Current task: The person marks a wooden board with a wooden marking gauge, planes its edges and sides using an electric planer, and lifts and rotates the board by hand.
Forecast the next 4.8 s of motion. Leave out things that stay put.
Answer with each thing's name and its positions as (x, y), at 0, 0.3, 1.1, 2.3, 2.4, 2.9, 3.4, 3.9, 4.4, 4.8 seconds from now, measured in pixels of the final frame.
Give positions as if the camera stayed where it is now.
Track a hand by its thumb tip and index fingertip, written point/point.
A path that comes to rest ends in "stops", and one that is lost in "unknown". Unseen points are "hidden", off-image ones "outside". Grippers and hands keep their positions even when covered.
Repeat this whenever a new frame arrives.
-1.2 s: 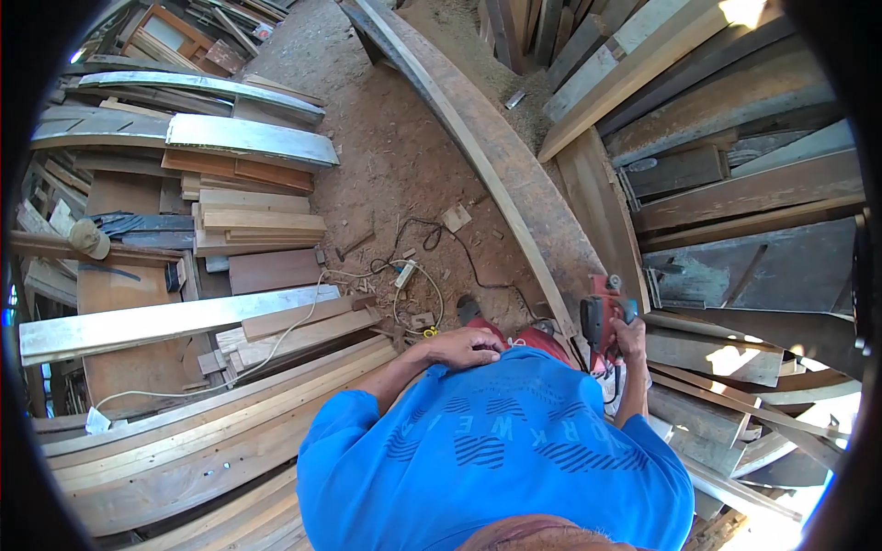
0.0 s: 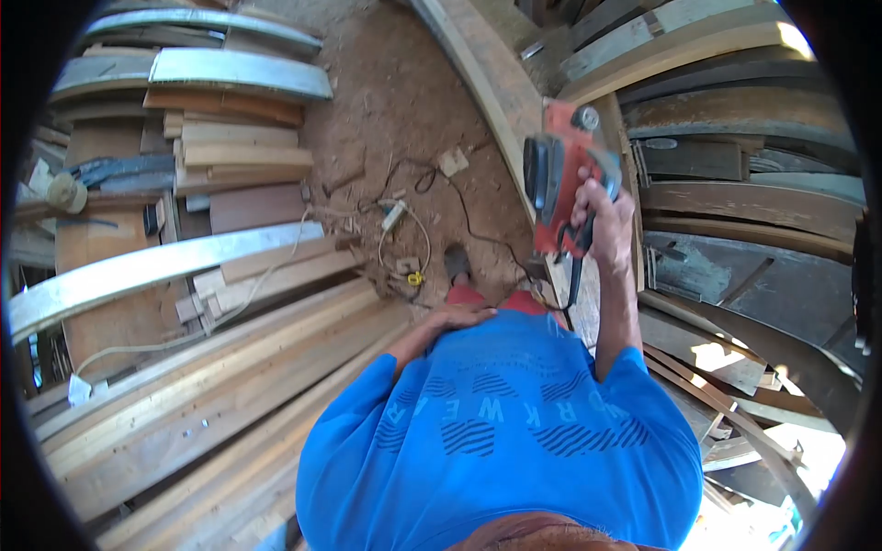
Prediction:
red electric planer: (568, 176) (583, 157) (533, 178) (524, 134) (513, 121) outside (498, 95) (485, 43) (612, 232) (607, 256)
long light wooden board: (493, 117) (493, 117) (493, 117) (493, 117) (493, 117) (493, 117) (493, 117) (493, 117) (508, 94) (550, 89)
left hand: (494, 318)/(494, 310) (476, 294)/(467, 296) (473, 269)/(463, 270) (442, 230)/(433, 239) (472, 230)/(475, 235) (547, 225)/(526, 206) (546, 227)/(531, 214) (518, 224)/(510, 220) (557, 236)/(536, 228) (537, 252)/(544, 231)
right hand: (590, 183)/(582, 175) (605, 156)/(598, 144) (576, 166)/(568, 152) (530, 138)/(531, 153) (517, 128)/(521, 142) outside/(439, 3) (496, 90)/(498, 95) (499, 43)/(499, 58) (607, 234)/(611, 240) (602, 266)/(605, 277)

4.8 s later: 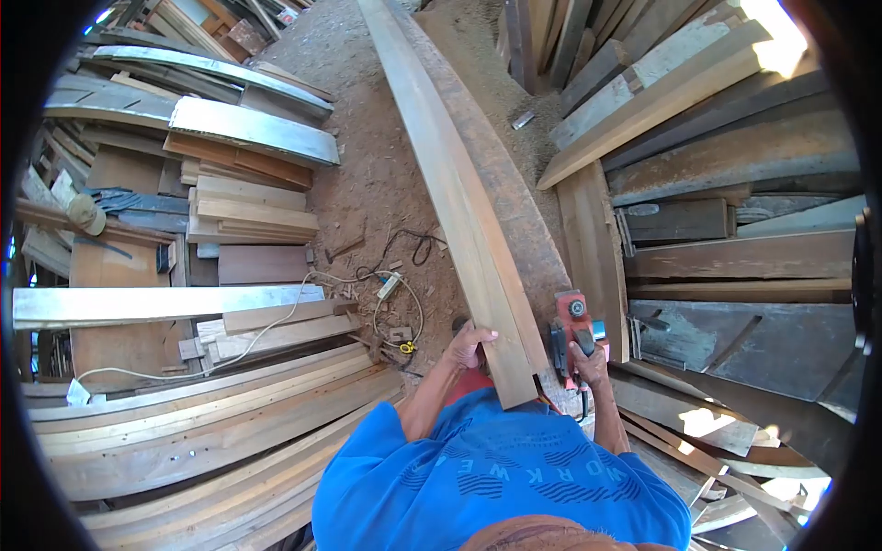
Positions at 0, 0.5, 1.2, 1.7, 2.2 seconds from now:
red electric planer: (576, 335) (573, 333) (574, 337) (545, 382) (545, 382)
long light wooden board: (453, 200) (445, 202) (444, 191) (535, 188) (610, 145)
left hand: (494, 335)/(506, 314) (440, 326)/(483, 300) (411, 279)/(487, 245) (444, 338)/(575, 290) (349, 360)/(323, 314)
right hand: (571, 344)/(575, 355) (568, 344)/(571, 355) (567, 343)/(571, 356) (565, 232)/(593, 193) (613, 513)/(686, 437)

